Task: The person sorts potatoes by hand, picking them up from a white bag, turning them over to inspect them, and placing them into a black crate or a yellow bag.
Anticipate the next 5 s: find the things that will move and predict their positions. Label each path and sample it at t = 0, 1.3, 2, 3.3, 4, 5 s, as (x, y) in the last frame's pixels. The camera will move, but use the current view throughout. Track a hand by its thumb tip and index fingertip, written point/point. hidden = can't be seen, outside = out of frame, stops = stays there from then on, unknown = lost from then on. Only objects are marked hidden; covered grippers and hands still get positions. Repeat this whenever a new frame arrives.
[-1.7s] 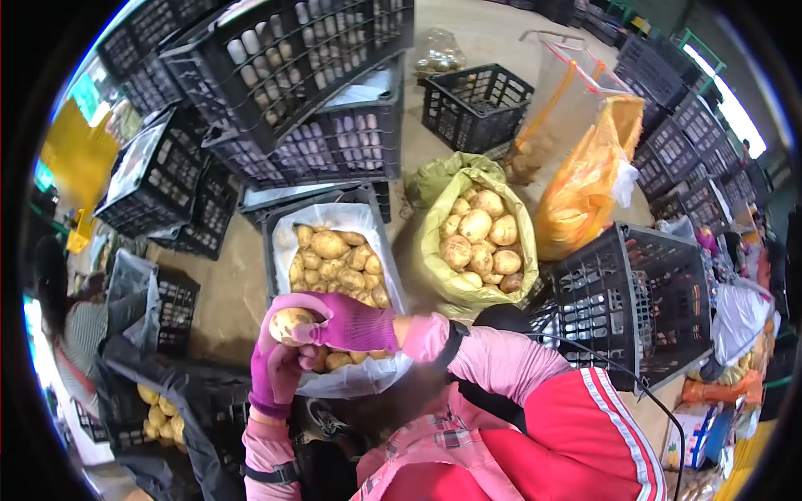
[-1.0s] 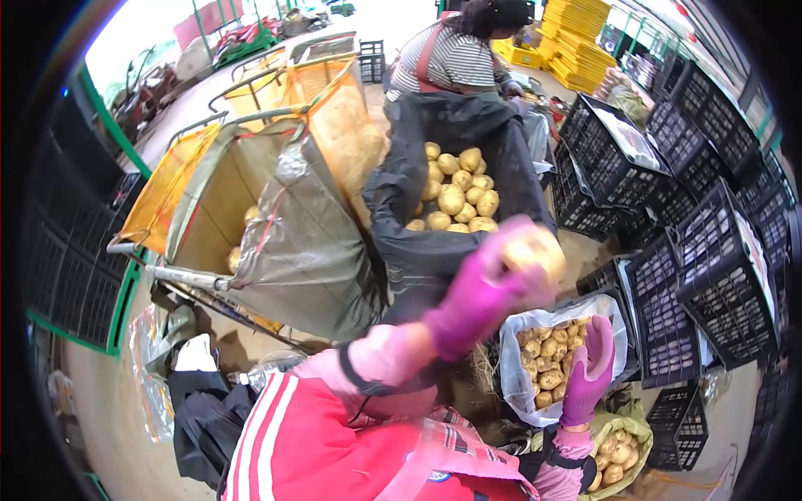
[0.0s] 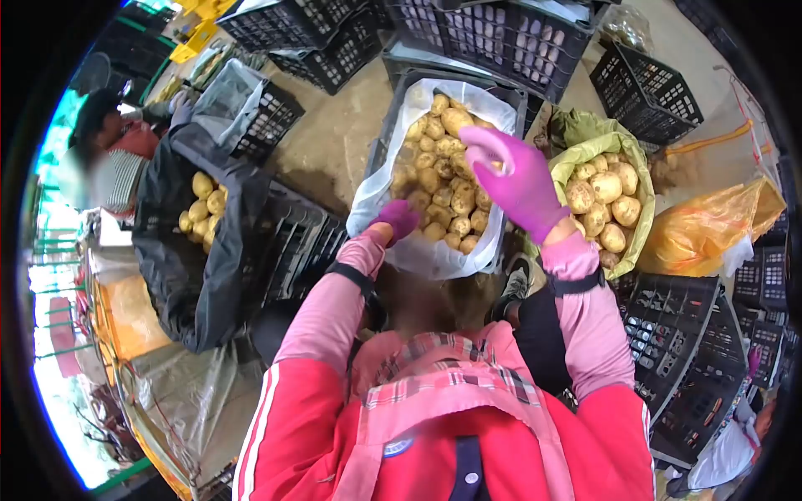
large oval potato with brown patches: hidden (412, 157) (397, 145) (401, 146) (399, 143) (409, 152)
left hand: (417, 222)/(412, 214) (397, 168)/(400, 135) (383, 157)/(384, 131) (403, 169)/(390, 125) (409, 176)/(384, 117) (419, 177)/(396, 123)
right hand: (472, 158)/(469, 135) (431, 151)/(423, 139) (403, 164)/(410, 117) (437, 132)/(418, 133) (413, 148)/(413, 134) (430, 126)/(415, 130)

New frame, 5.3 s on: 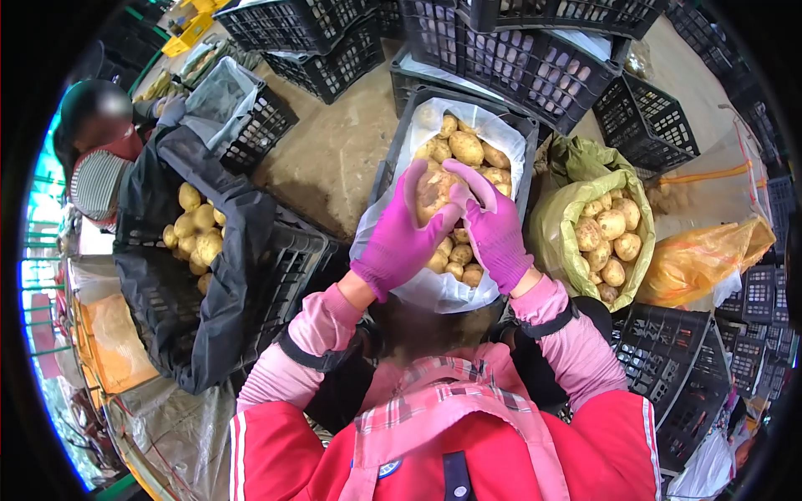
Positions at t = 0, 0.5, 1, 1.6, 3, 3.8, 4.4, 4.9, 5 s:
large oval potato with brown patches: (436, 194) (447, 196) (451, 193) (456, 208) (431, 197) (438, 196) (434, 194) (432, 199) (433, 203)
left hand: (451, 213)/(423, 166) (448, 206)/(438, 172) (440, 192)/(442, 168) (458, 224)/(446, 173) (429, 182)/(432, 174) (441, 192)/(431, 165) (442, 194)/(433, 168) (417, 173)/(434, 172) (422, 176)/(437, 179)
right hand: (457, 188)/(448, 171) (465, 190)/(457, 172) (496, 172)/(468, 171) (488, 179)/(462, 179) (461, 195)/(446, 182) (462, 206)/(440, 195) (461, 205)/(439, 196) (462, 200)/(443, 200) (460, 204)/(441, 208)

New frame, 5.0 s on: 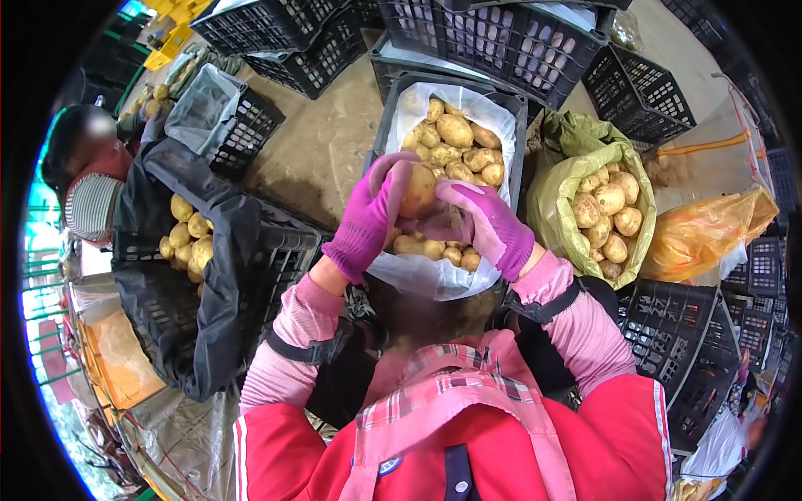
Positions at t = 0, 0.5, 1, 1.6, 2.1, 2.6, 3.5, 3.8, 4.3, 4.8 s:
large oval potato with brown patches: (416, 189) (412, 200) (416, 202) (389, 186) (424, 208) (450, 216) (444, 204) (445, 199) (444, 203) (446, 192)
left hand: (401, 162)/(420, 164) (400, 164)/(416, 185) (410, 169)/(412, 184) (385, 188)/(381, 151) (400, 161)/(450, 194) (444, 205)/(434, 167) (433, 186)/(437, 174) (429, 185)/(438, 181) (424, 181)/(435, 180) (436, 190)/(436, 186)
right hand: (445, 188)/(426, 194) (439, 204)/(426, 215) (427, 216)/(419, 222) (434, 255)/(421, 252) (439, 190)/(430, 176) (450, 175)/(436, 171) (450, 171)/(441, 195) (456, 166)/(445, 190) (454, 169)/(445, 194) (463, 161)/(451, 174)

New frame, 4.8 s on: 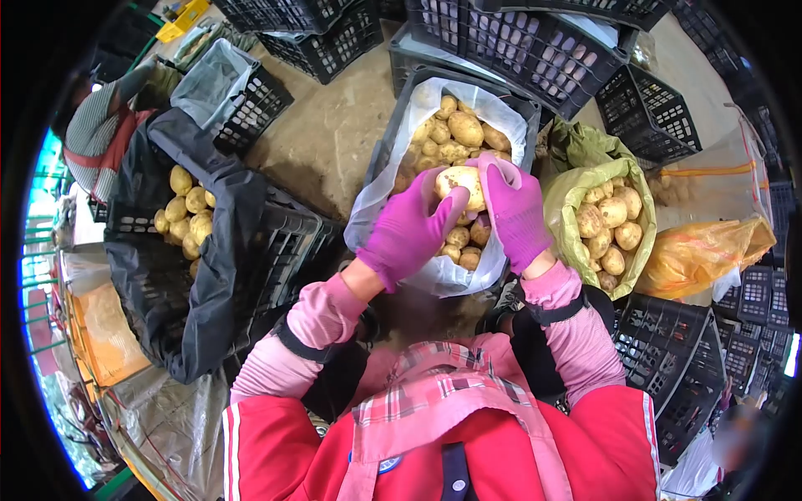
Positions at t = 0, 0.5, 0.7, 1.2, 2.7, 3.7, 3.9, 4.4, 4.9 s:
large oval potato with brown patches: (462, 188) (460, 187) (459, 193) (464, 177) (442, 171) (439, 183) (432, 183) (435, 195) (431, 185)
left hand: (455, 184)/(452, 180) (439, 176)/(449, 176) (450, 190)/(454, 180) (427, 169)/(448, 200) (446, 204)/(428, 138) (446, 208)/(430, 153) (438, 208)/(427, 154) (436, 220)/(435, 169) (438, 204)/(433, 156)
right hand: (483, 159)/(468, 171) (475, 164)/(475, 159) (477, 170)/(475, 161) (465, 178)/(475, 142) (451, 196)/(456, 147) (471, 192)/(461, 164) (455, 195)/(452, 173) (454, 207)/(445, 195) (468, 191)/(452, 184)

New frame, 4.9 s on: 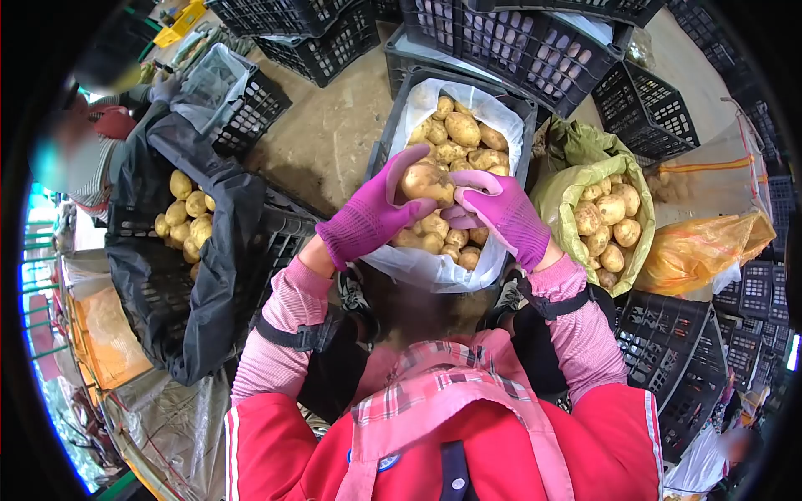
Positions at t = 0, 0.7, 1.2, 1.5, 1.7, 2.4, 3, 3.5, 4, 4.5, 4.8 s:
left hand: (434, 204)/(429, 156) (420, 187)/(417, 141) (433, 215)/(433, 155) (430, 218)/(433, 158) (437, 217)/(437, 157) (427, 177)/(437, 167) (420, 170)/(432, 170) (409, 165)/(420, 166) (434, 178)/(422, 154) (434, 204)/(422, 155) (442, 203)/(429, 155)
right hand: (464, 191)/(448, 184) (449, 203)/(451, 175) (446, 206)/(446, 166) (448, 205)/(445, 170) (461, 192)/(451, 172) (456, 199)/(451, 174) (449, 202)/(444, 180) (454, 187)/(442, 174) (458, 178)/(446, 164) (454, 190)/(446, 168) (459, 190)/(446, 171)

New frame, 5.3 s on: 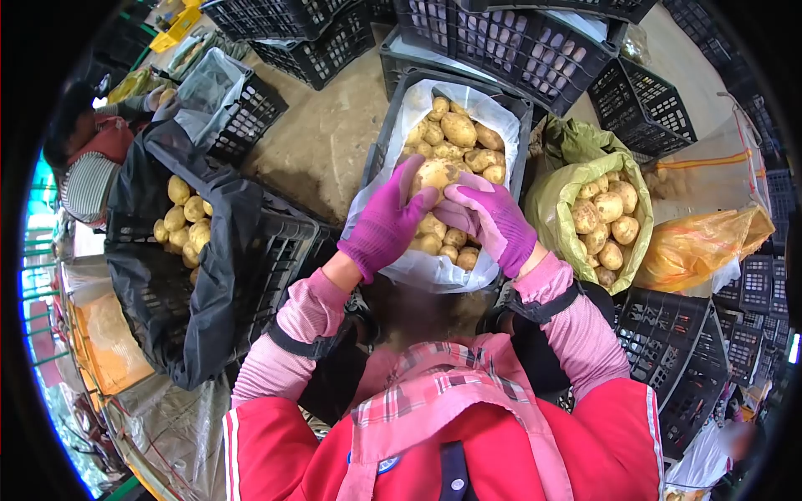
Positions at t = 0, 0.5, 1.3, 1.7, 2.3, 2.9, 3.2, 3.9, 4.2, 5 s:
large oval potato with brown patches: (436, 180) (434, 179) (431, 185) (433, 184) (440, 185) (438, 185) (420, 176) (431, 180) (432, 182) (136, 358)
left hand: (433, 193)/(418, 158) (430, 191)/(420, 155) (425, 185)/(430, 164) (430, 194)/(427, 161) (435, 206)/(431, 159) (433, 207)/(435, 158) (423, 201)/(419, 146) (435, 202)/(424, 149) (418, 178)/(420, 153) (136, 381)/(125, 329)
right hand: (457, 188)/(440, 183) (453, 188)/(440, 170) (460, 183)/(446, 183) (463, 180)/(449, 178) (462, 190)/(447, 174) (466, 192)/(447, 174) (449, 229)/(433, 224) (457, 188)/(447, 160) (455, 187)/(445, 162) (453, 182)/(442, 180)

